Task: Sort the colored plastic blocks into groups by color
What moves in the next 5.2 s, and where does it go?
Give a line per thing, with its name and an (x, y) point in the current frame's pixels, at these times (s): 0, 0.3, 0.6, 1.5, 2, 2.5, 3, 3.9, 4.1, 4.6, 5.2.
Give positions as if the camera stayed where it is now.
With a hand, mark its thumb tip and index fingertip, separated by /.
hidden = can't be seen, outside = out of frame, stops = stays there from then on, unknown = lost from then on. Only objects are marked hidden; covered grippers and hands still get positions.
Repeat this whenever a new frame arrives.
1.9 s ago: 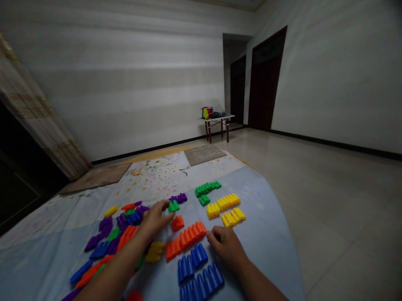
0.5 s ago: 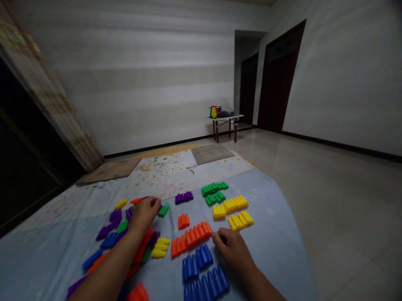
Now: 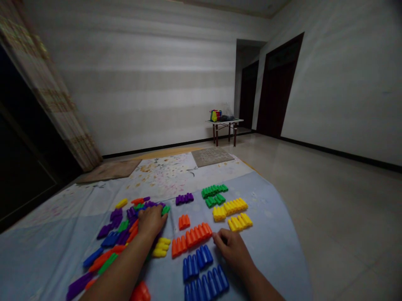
green plastic block: (166, 210) (165, 215) (166, 215) (213, 183) (218, 186) (207, 192) stops
orange plastic block: hidden hidden hidden hidden hidden hidden (141, 234) (150, 246) (159, 264) (159, 275) (161, 274)
left hand: (167, 213)/(163, 213) (168, 217)/(164, 210) (164, 220)/(168, 210) (215, 186)/(212, 180) (220, 189)/(218, 183) (185, 194)/(185, 199) (138, 227)/(139, 225) (152, 254)/(147, 242) (160, 267)/(158, 246) (152, 290)/(162, 264) (152, 288)/(166, 262)

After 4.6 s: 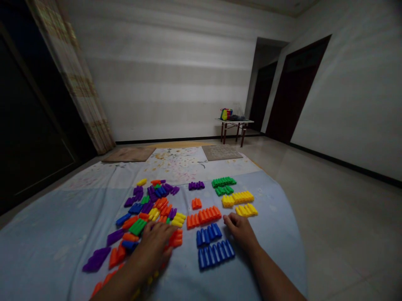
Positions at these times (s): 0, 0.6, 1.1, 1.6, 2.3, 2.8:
orange plastic block: (177, 238) (178, 238) (185, 223) (191, 218) stops
left hand: (171, 247)/(179, 231) (171, 246)/(182, 230) (184, 233)/(184, 221) (191, 224)/(193, 209) (183, 225)/(180, 221) (170, 238)/(170, 241)

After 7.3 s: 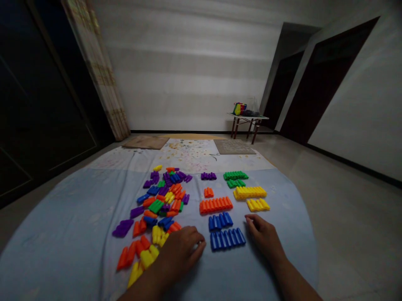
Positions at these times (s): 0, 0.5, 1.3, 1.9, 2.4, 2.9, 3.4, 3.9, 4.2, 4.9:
orange plastic block: (175, 227) (177, 232) (186, 221) (190, 214) (218, 185) (217, 191) stops
orange plastic block: hidden hidden hidden hidden hidden hidden (177, 189) (179, 189) (192, 224) (194, 220)
left hand: (202, 243)/(204, 245) (179, 232)/(180, 237) (184, 217)/(185, 215) (191, 217)/(192, 207) (217, 190)/(217, 182) (217, 191)/(215, 181) (174, 187)/(172, 186) (177, 192)/(177, 190) (188, 222)/(190, 218) (197, 220)/(191, 219)
right hand: (247, 220)/(244, 218) (239, 205)/(236, 207) (238, 209)/(234, 211) stops

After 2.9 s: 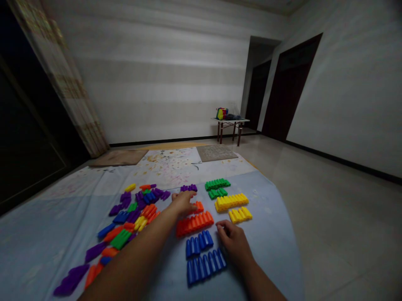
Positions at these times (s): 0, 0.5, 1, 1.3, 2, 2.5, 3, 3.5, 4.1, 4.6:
orange plastic block: hidden (151, 212) (152, 213) (166, 257) (168, 251) (170, 252) (170, 254) (163, 236) (175, 213) (179, 210)
left hand: (197, 208)/(195, 195) (146, 211)/(146, 210) (148, 219)/(149, 215) (159, 256)/(164, 249) (171, 251)/(167, 248) (169, 258)/(167, 242) (167, 263)/(169, 246) (164, 243)/(165, 227) (175, 219)/(177, 206) (178, 217)/(181, 206)

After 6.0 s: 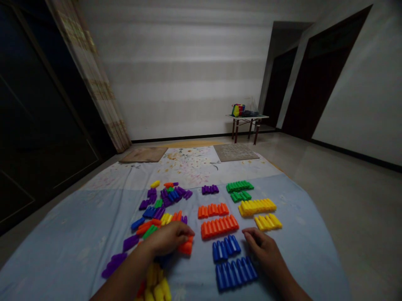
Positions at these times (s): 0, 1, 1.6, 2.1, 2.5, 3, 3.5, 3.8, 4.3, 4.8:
orange plastic block: (186, 246) (194, 225) (207, 207) (206, 206) stops
orange plastic block: hidden hidden hidden hidden hidden hidden (175, 228) (176, 226) (180, 237) (189, 254)
left hand: (188, 238)/(194, 235) (194, 233)/(193, 218) (208, 212)/(208, 203) (203, 210)/(202, 201) (203, 214)/(202, 207) (201, 212)/(196, 197) (166, 221)/(167, 220) (178, 232)/(179, 219) (185, 242)/(185, 228) (186, 266)/(193, 240)

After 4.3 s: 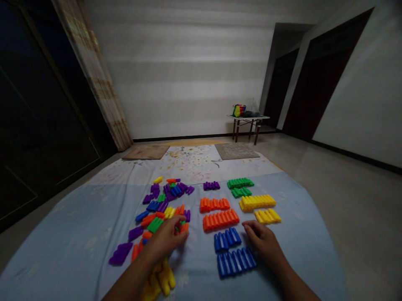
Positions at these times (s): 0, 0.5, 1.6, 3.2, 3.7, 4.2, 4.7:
orange plastic block: (183, 228) (191, 244) (223, 199) stops
orange plastic block: (148, 220) (148, 220) (148, 220) (149, 219) (181, 230) (194, 233) (200, 212)
left hand: (188, 233)/(187, 220) (189, 254)/(196, 231) (226, 206)/(222, 196) (151, 221)/(151, 221) (183, 225)/(187, 225) (198, 229)/(191, 232) (200, 220)/(199, 208)

